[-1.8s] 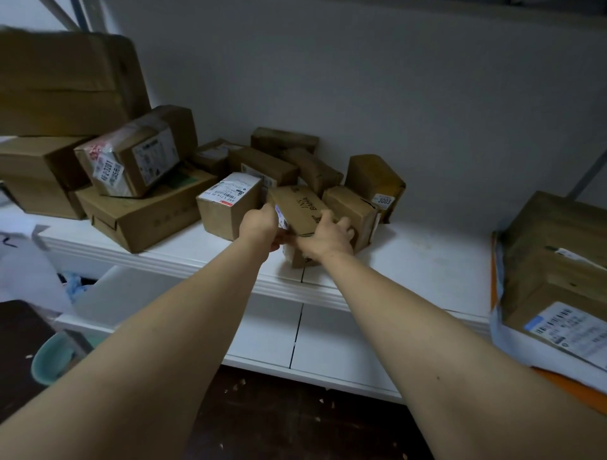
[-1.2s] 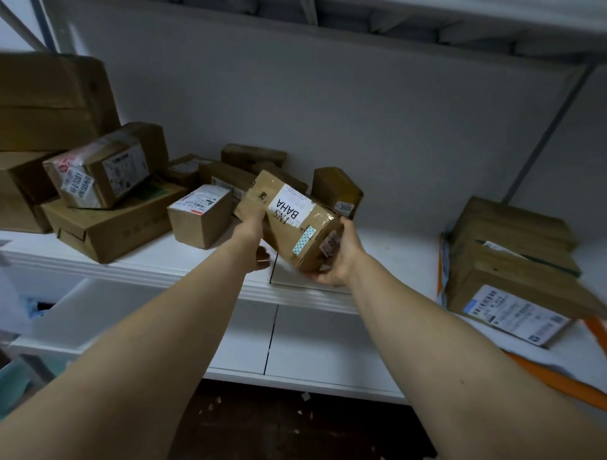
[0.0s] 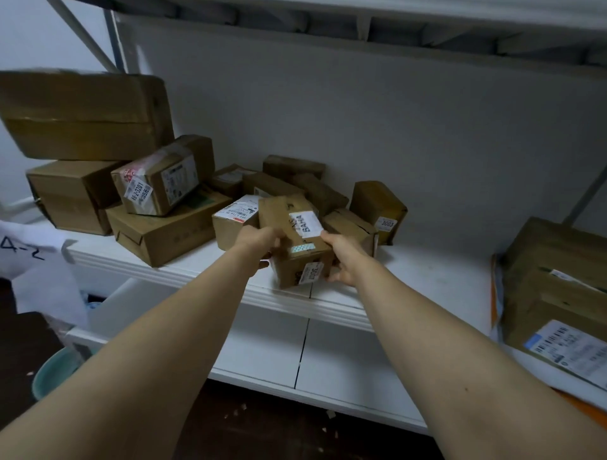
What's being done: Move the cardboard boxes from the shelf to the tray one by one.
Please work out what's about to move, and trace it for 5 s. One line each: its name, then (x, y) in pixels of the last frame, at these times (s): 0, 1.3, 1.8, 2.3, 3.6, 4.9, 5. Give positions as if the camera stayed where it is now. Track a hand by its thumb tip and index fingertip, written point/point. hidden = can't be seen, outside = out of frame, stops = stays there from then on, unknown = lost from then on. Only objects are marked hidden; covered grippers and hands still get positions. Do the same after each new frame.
cardboard box with yellow tape: (378, 210) (377, 206) (401, 206) (419, 229) (577, 338) (548, 340) (543, 338)
left hand: (285, 233)/(276, 237) (357, 188)/(361, 188) (366, 191)/(364, 195) (401, 187)/(372, 205) outside/(552, 348) (564, 354)/(524, 309) (550, 341)/(509, 296)
right hand: (317, 236)/(314, 241) (373, 205)/(393, 190) (444, 211)/(422, 214) (480, 230)/(470, 237) outside outside outside

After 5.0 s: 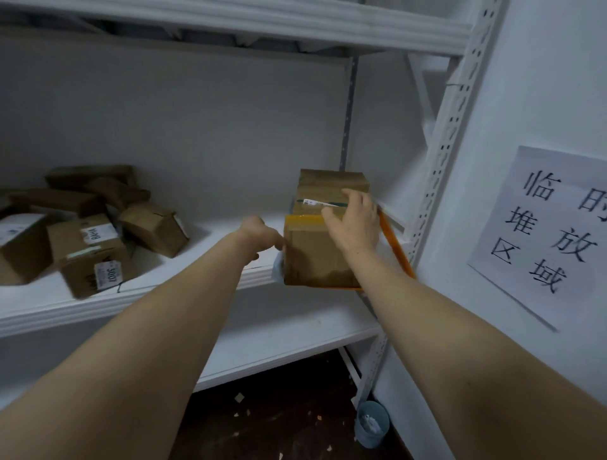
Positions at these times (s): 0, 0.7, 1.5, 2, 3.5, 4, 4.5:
small plain taped cardboard box: (154, 229) (154, 229) (146, 228) (159, 217) (174, 226) stops
cardboard box with 2004 label: (118, 192) (118, 192) (118, 192) (118, 192) (118, 192) (112, 196) (125, 165)
left hand: (281, 245)/(263, 226) (90, 226)/(93, 226) (70, 211)/(69, 214) (85, 205)/(90, 211) (63, 230)/(50, 229) unknown
right hand: (327, 206)/(344, 188) (150, 237)/(148, 229) (145, 236)/(159, 206) (181, 209)/(174, 222) (123, 214)/(126, 204) (111, 209)/(131, 179) (130, 156)/(147, 168)

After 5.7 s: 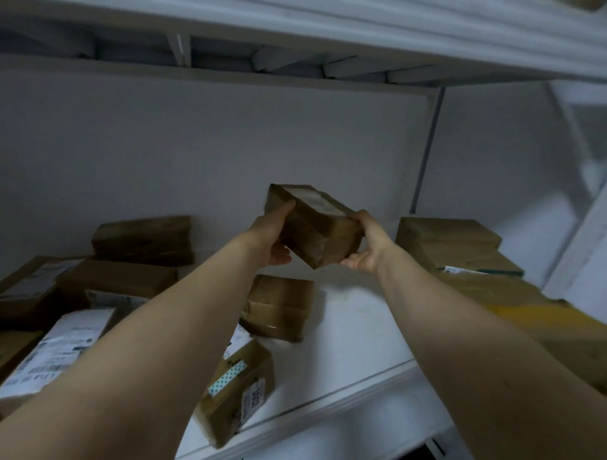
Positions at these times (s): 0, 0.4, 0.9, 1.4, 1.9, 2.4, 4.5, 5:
cardboard box with 2004 label: (314, 225) (382, 209) (570, 223) (551, 280) (523, 272) (526, 272) hidden (513, 252)
narrow cardboard box with white label: (119, 285) (119, 285) hidden hidden hidden hidden (161, 240) (254, 224)
left hand: (298, 205)/(287, 224) (385, 211)/(375, 215) (526, 254)/(501, 245) (524, 280)/(498, 263) (512, 285)/(486, 264) (495, 268)/(478, 253) (112, 267)/(107, 245) (228, 248)/(226, 194)
right hand: (345, 216)/(345, 228) (406, 208)/(410, 217) (588, 224)/outside (574, 284)/outside (536, 278)/(567, 265) (542, 262)/(567, 240) (189, 224)/(192, 238) (286, 214)/(281, 233)

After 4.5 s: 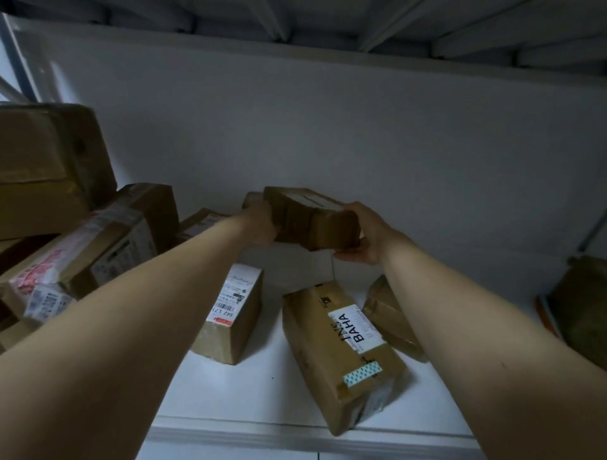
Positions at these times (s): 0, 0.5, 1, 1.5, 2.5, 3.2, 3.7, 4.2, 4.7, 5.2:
narrow cardboard box with white label: (311, 218) (408, 223) outside outside outside outside outside outside outside outside
left hand: (266, 232)/(263, 211) (376, 241)/(385, 186) outside outside outside outside outside outside outside outside
right hand: (339, 209)/(338, 222) (451, 220)/(437, 239) outside outside outside outside outside outside outside outside

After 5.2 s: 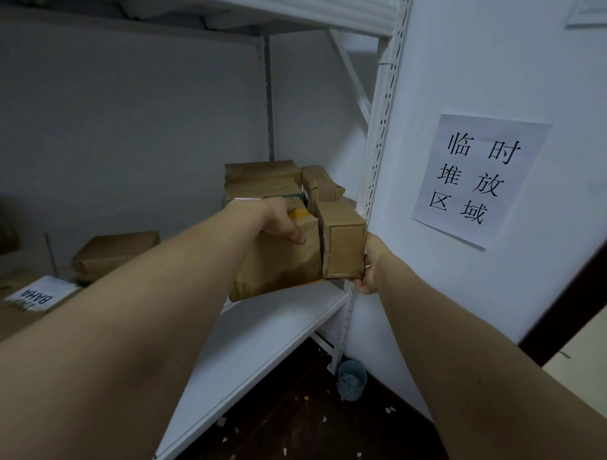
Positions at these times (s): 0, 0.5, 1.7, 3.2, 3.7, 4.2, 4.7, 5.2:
cardboard box with yellow tape: (278, 251) (287, 247) (318, 210) hidden hidden hidden hidden hidden
narrow cardboard box with white label: (340, 238) (345, 231) (352, 193) hidden hidden hidden hidden hidden
white tray with orange rim: (318, 282) (320, 274) (341, 228) hidden hidden hidden hidden hidden
left hand: (305, 239)/(292, 209) (301, 240)/(287, 210) (331, 199)/(316, 183) outside unknown
right hand: (350, 232)/(348, 249) (366, 218)/(344, 231) (377, 182)/(361, 196) outside unknown

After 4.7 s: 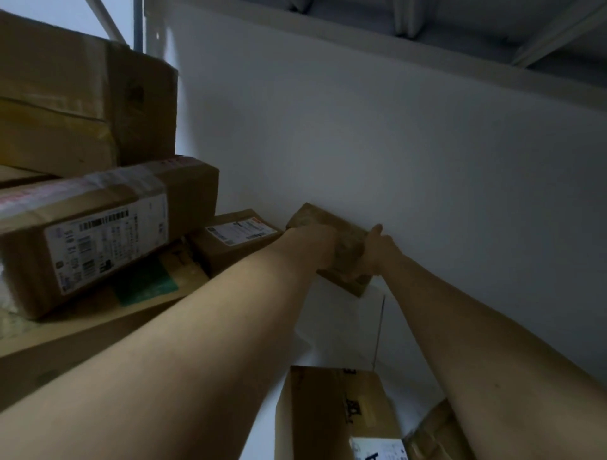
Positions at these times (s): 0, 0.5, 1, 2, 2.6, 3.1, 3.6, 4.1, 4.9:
worn cardboard box with blue-and-white label: (332, 248) (331, 259) (352, 266) hidden hidden hidden hidden hidden hidden
left hand: (327, 251)/(320, 245) (330, 258)/(319, 251) (327, 307)/(320, 222) outside unknown
right hand: (339, 278)/(383, 223) (329, 268)/(364, 251) (410, 250)/(394, 277) outside unknown

